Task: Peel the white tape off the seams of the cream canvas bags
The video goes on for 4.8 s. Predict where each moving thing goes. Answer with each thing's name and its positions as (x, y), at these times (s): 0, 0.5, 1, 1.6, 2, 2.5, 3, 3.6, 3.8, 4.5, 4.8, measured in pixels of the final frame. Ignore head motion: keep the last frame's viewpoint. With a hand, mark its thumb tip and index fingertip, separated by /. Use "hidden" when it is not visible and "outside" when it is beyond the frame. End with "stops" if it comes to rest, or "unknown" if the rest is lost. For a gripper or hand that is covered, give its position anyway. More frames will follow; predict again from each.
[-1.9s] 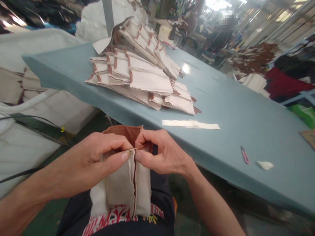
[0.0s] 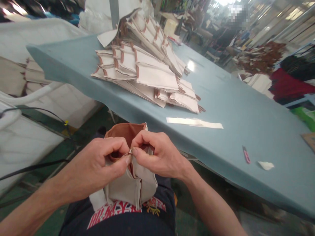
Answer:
cream canvas bag with brown lining: (127, 174) (127, 173) (143, 168) (140, 168) (134, 172) (125, 168) (131, 149) (140, 146) (144, 144) (137, 163) (145, 164)
left hand: (127, 153)/(120, 167) (132, 150)/(123, 165) (136, 143)/(137, 149) unknown
right hand: (133, 152)/(135, 154) (139, 156)/(139, 157) (148, 147)/(153, 151) (142, 158)/(145, 157) (135, 162)/(140, 159) (143, 162)/(140, 167) (141, 157)/(138, 167) (151, 162)/(147, 167) (154, 163)/(147, 167) (152, 169)/(159, 154) (159, 159)/(164, 159)

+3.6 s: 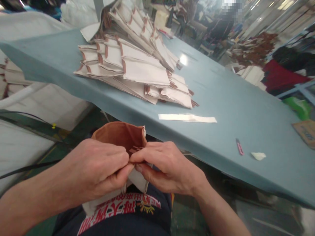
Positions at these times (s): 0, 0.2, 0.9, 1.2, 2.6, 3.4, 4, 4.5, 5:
cream canvas bag with brown lining: (123, 147) (128, 145) (123, 165) (125, 167) (117, 177) (121, 178) (126, 173) (122, 175) (115, 177)
right hand: (135, 164)/(130, 170) (139, 164)/(132, 169) (140, 170)/(147, 154) (140, 161)/(148, 160) (106, 170)/(130, 156) (113, 173)/(127, 163) (129, 147)/(124, 154) (121, 157)/(124, 156) (116, 158)/(119, 161)

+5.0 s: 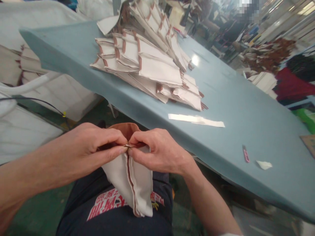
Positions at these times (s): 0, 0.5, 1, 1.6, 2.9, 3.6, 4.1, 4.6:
cream canvas bag with brown lining: (130, 169) (134, 170) (139, 167) (136, 166) (141, 161) (143, 162) (135, 166) (134, 172)
left hand: (124, 146)/(124, 156) (127, 149)/(121, 162) (123, 151)/(136, 152) (120, 153)/(136, 154) (147, 149)/(138, 161) (138, 139)/(125, 163) (136, 174)/(121, 195) unknown
right hand: (131, 151)/(133, 155) (138, 152)/(142, 156) (141, 149)/(147, 155) (142, 153)/(140, 156) (144, 156)/(152, 161) (148, 150)/(152, 158) (152, 158)/(160, 154) (172, 153)/(171, 158)

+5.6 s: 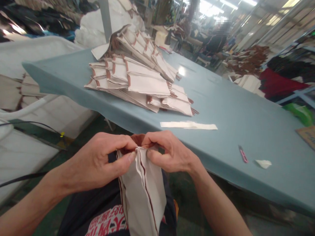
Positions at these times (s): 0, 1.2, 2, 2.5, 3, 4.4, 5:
cream canvas bag with brown lining: (140, 184) (121, 172) (117, 178) (120, 178) (121, 180) stops
left hand: (133, 151)/(134, 163) (122, 158)/(119, 173) (122, 165)/(117, 178) (127, 168)/(119, 177) (124, 168)/(120, 179) (128, 171)/(119, 178) (125, 170)/(116, 179)
right hand: (152, 154)/(150, 157) (112, 172)/(132, 163) (111, 176)/(131, 167) (116, 177)/(133, 170) (125, 172)/(134, 170) (126, 172)/(135, 172) (128, 171)/(134, 172)

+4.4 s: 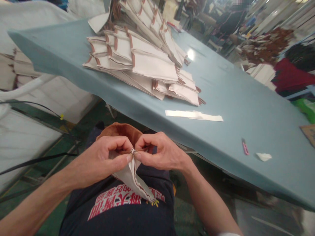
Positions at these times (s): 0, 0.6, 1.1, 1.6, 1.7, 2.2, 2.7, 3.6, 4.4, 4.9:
left hand: (133, 156)/(123, 163) (129, 156)/(121, 164) (128, 157)/(127, 168) (129, 155)/(126, 165) (129, 154)/(126, 164) (135, 153)/(123, 161) (129, 151)/(131, 157) (127, 150)/(124, 158) (131, 162)/(121, 169) (126, 156)/(120, 164)
right hand: (131, 157)/(140, 158) (133, 157)/(139, 157) (136, 157)/(139, 160) (135, 157)/(138, 157) (135, 156)/(139, 156) (134, 154)/(138, 155) (131, 155)/(138, 153) (127, 155)/(137, 155) (126, 168)/(135, 162) (126, 164)/(133, 159)

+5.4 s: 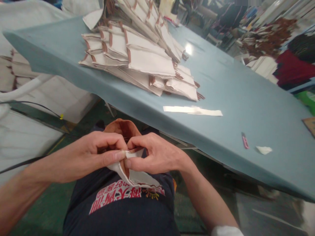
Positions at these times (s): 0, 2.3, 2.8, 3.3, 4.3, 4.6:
cream canvas bag with brown lining: (127, 161) (135, 154) (129, 159) (121, 159) (127, 157) (129, 158)
right hand: (125, 164)/(134, 160) (134, 156)/(140, 155) (128, 159)/(138, 162) (132, 153)/(130, 164) (130, 153)/(141, 162) (129, 157)/(140, 164)

